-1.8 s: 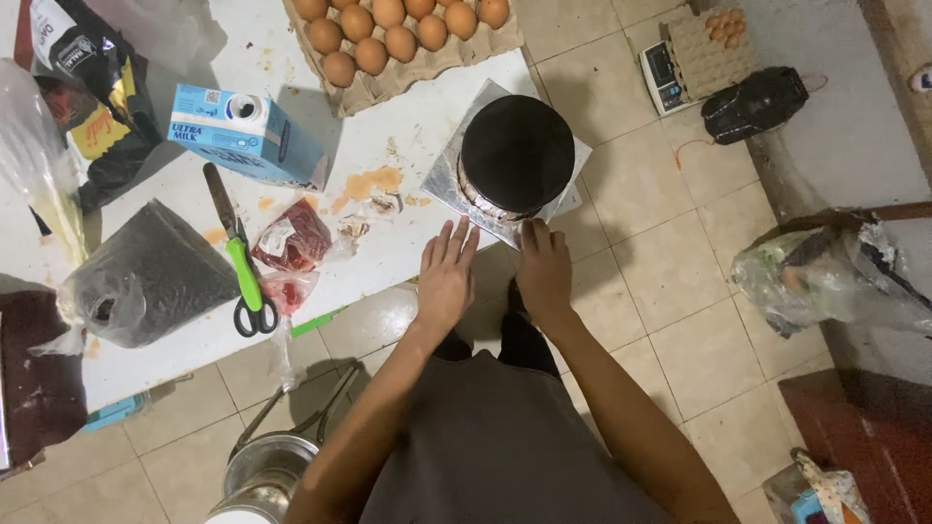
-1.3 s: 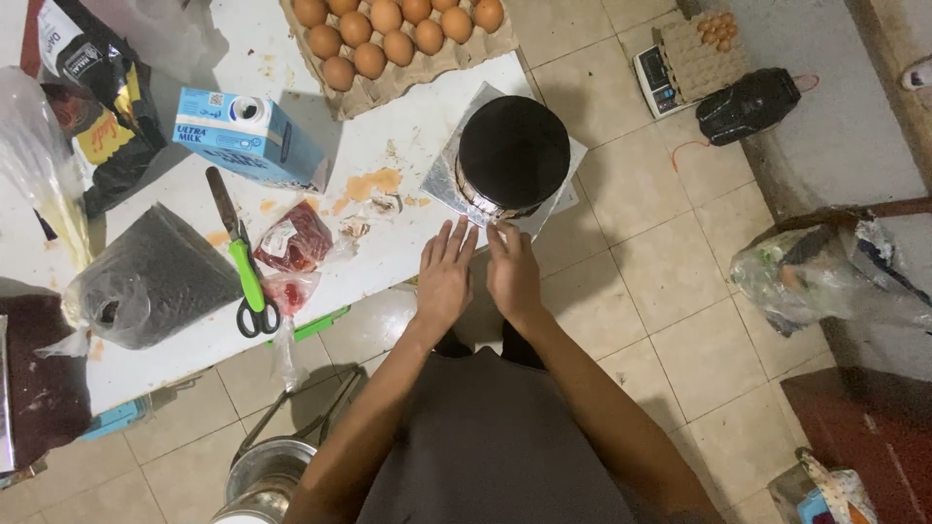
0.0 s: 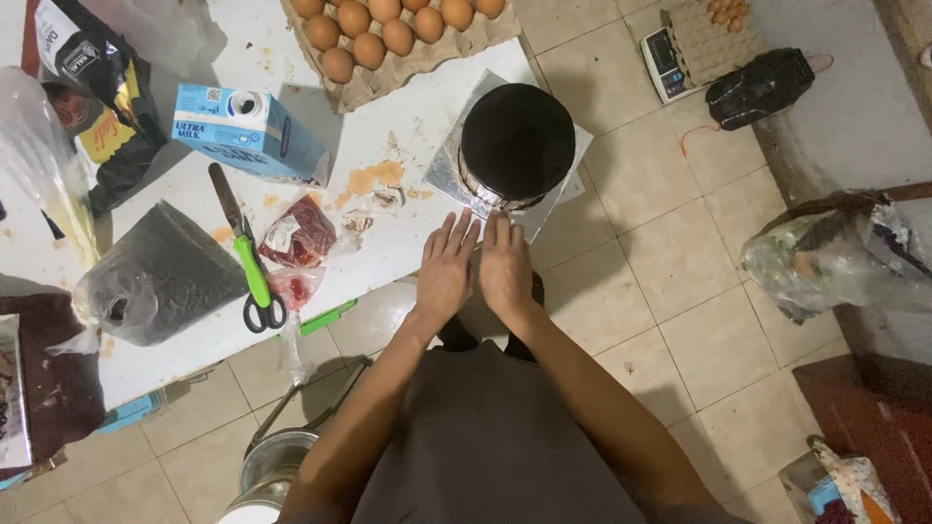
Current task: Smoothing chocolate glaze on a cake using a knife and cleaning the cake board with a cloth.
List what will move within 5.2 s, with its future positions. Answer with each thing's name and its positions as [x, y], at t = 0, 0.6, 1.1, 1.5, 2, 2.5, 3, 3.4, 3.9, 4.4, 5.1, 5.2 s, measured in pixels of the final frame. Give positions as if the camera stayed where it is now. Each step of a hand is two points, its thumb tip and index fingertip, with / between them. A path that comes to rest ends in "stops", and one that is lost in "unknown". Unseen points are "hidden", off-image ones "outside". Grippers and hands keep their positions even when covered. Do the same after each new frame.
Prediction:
chocolate-glazed cake on silver board: [513, 150] [512, 148] [527, 166] stops
crumpled white wiping cloth: hidden [430, 242] [413, 242] [449, 157] [463, 150] [463, 135] [464, 158] [467, 177] [467, 185] [468, 191] [482, 213] [482, 213]
left hand: [467, 264]/[479, 223] [437, 250]/[424, 237] [424, 244]/[411, 227] [448, 175]/[450, 151] [459, 173]/[465, 164] [457, 161]/[464, 157] [464, 188]/[467, 183] [464, 202]/[468, 191] [466, 210]/[469, 201] [467, 213]/[470, 205] [488, 240]/[490, 235] [490, 242]/[492, 237]
right hand: [495, 245]/[492, 214] [491, 263]/[495, 237] [563, 240]/[574, 227] [599, 212]/[599, 196] [598, 208]/[598, 196] stops

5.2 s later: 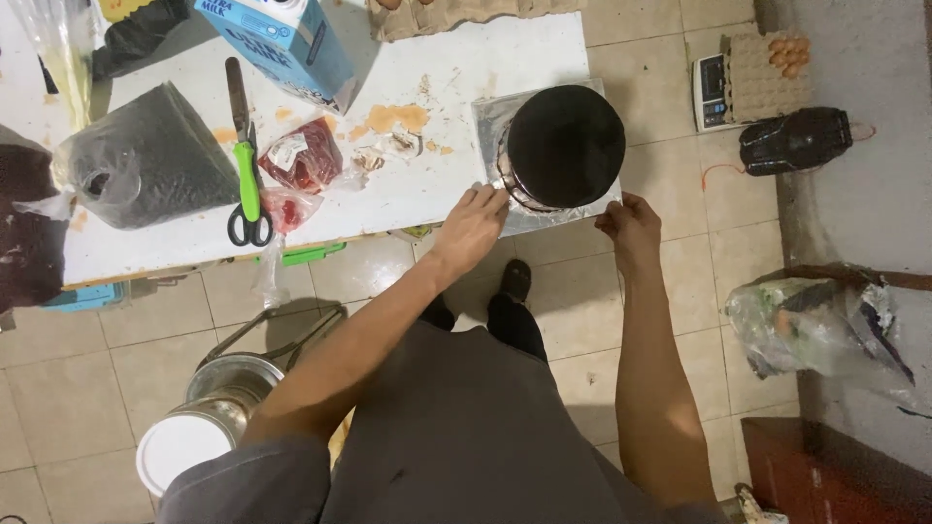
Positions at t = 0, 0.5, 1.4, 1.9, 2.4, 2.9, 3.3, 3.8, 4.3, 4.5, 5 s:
chocolate-glazed cake on silver board: [558, 151] [557, 150] [550, 146] [555, 108] stops
crumpled white wiping cloth: [497, 186] [499, 202] [524, 213] [572, 267] [452, 298] [206, 353] outside outside outside outside outside
turntable with brown mat: [28, 227] [28, 227] [28, 227] [28, 227] [28, 227] [28, 227] [28, 227] outside outside outside outside
left hand: [497, 218]/[501, 213] [502, 231]/[512, 210] [534, 239]/[539, 219] [563, 282]/[569, 273] [440, 313]/[438, 310] [197, 417]/[163, 399] [88, 391]/[39, 378] outside outside outside outside
right hand: [613, 205]/[613, 196] [612, 205]/[612, 196] [612, 203]/[617, 197] [600, 214]/[596, 209] [452, 305]/[449, 292] [194, 371]/[199, 343] outside outside outside outside outside

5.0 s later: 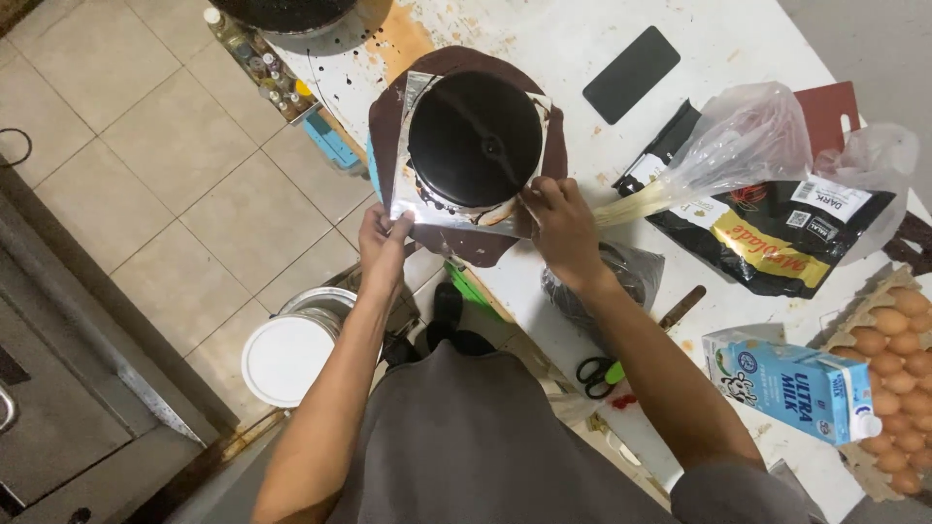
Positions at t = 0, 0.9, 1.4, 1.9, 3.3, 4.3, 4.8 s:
crumpled white wiping cloth: [530, 195] [561, 213] [545, 189] [531, 201] [496, 275] [467, 295] [454, 273]
left hand: [412, 212]/[401, 207] [429, 225]/[411, 225] [433, 233]/[418, 229] [438, 238]/[424, 238] [480, 303]/[478, 286] [445, 294]/[441, 286] [444, 313]/[460, 296]
right hand: [532, 207]/[523, 198] [573, 200]/[568, 196] [542, 186]/[547, 180] [535, 210]/[526, 190] [511, 278]/[514, 265] [499, 268]/[489, 281] [458, 290]/[454, 285]

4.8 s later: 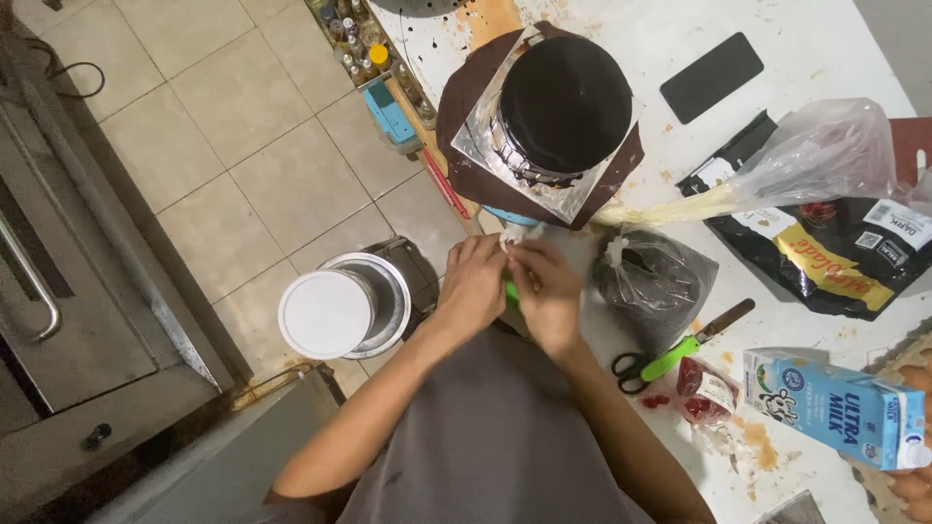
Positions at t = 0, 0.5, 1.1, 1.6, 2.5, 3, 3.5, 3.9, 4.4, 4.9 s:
crumpled white wiping cloth: [513, 239] [539, 269] [555, 248] [589, 184] [538, 206] [580, 185] [580, 184] [557, 189] [544, 195] [534, 235]
left hand: [495, 278]/[512, 264] [440, 172]/[437, 163] [466, 219]/[469, 212] [475, 181]/[475, 191] [478, 193]/[479, 197] [493, 204]/[490, 213] [490, 206]/[487, 216] [491, 208]/[491, 214] [495, 208]/[494, 215] [499, 224]/[500, 225]
right hand: [517, 254]/[513, 248] [557, 254]/[552, 251] [569, 238]/[582, 217] [594, 184]/[589, 183] [549, 222]/[538, 204] [591, 205]/[580, 179] [581, 215]/[577, 181] [564, 216]/[561, 188] [522, 230]/[548, 194] [547, 234]/[540, 204]

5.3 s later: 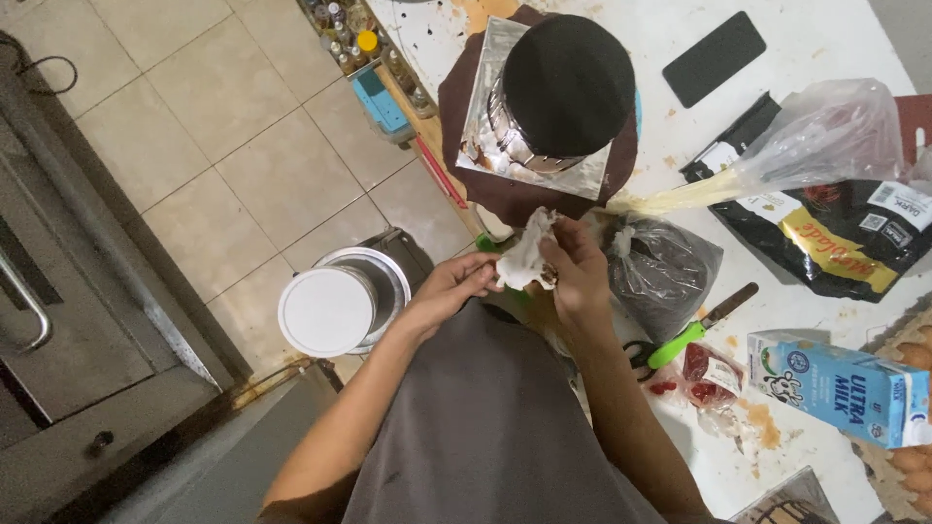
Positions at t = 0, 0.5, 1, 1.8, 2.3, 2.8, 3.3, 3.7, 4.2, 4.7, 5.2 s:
crumpled white wiping cloth: [526, 252] [442, 254] [447, 285] [575, 236] [592, 173] [563, 181] [540, 186] [533, 191] [519, 208] [520, 241] [460, 229]
left hand: [493, 268]/[502, 259] [429, 259]/[431, 260] [437, 284]/[445, 259] [425, 136]/[433, 134] [452, 163]/[459, 166] [457, 173]/[465, 176] [459, 177]/[467, 183] [478, 194]/[485, 203] [493, 203]/[498, 214] [474, 252]/[475, 251] [456, 252]/[449, 251]
right hand: [546, 243]/[549, 224] [504, 249]/[511, 227] [458, 280]/[462, 277] [572, 241]/[573, 224] [592, 193]/[589, 168] [568, 198]/[563, 176] [547, 208]/[543, 184] [535, 215]/[538, 187] [519, 227]/[523, 205] [528, 239]/[536, 226] [487, 251]/[489, 234]

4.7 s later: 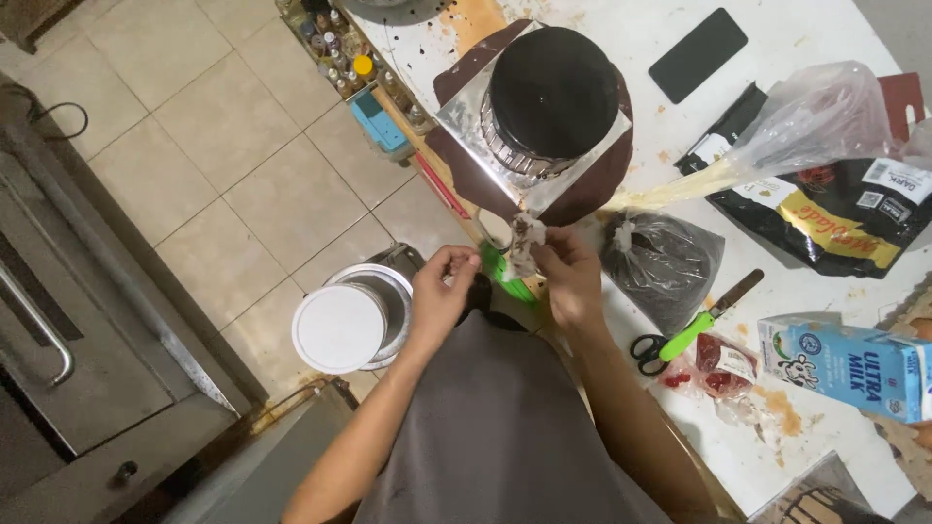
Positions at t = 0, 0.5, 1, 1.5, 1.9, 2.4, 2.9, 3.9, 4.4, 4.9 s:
crumpled white wiping cloth: [523, 243] [463, 235] [490, 261] [561, 223] [546, 202] [568, 194] [532, 199] [574, 189] [552, 187] [523, 202]
left hand: [478, 257]/[480, 257] [462, 259]/[455, 257] [489, 265]/[489, 246] [476, 205]/[469, 195] [477, 181]/[463, 179] [487, 175]/[478, 186] [487, 179]/[479, 200] stops
right hand: [531, 241]/[537, 227] [492, 255]/[492, 239] [502, 254]/[506, 244] [534, 213]/[553, 211] [539, 209]/[544, 184] [569, 199]/[566, 187] [542, 210]/[534, 197] [576, 198]/[567, 188] [558, 196]/[550, 189] [531, 211]/[526, 194]

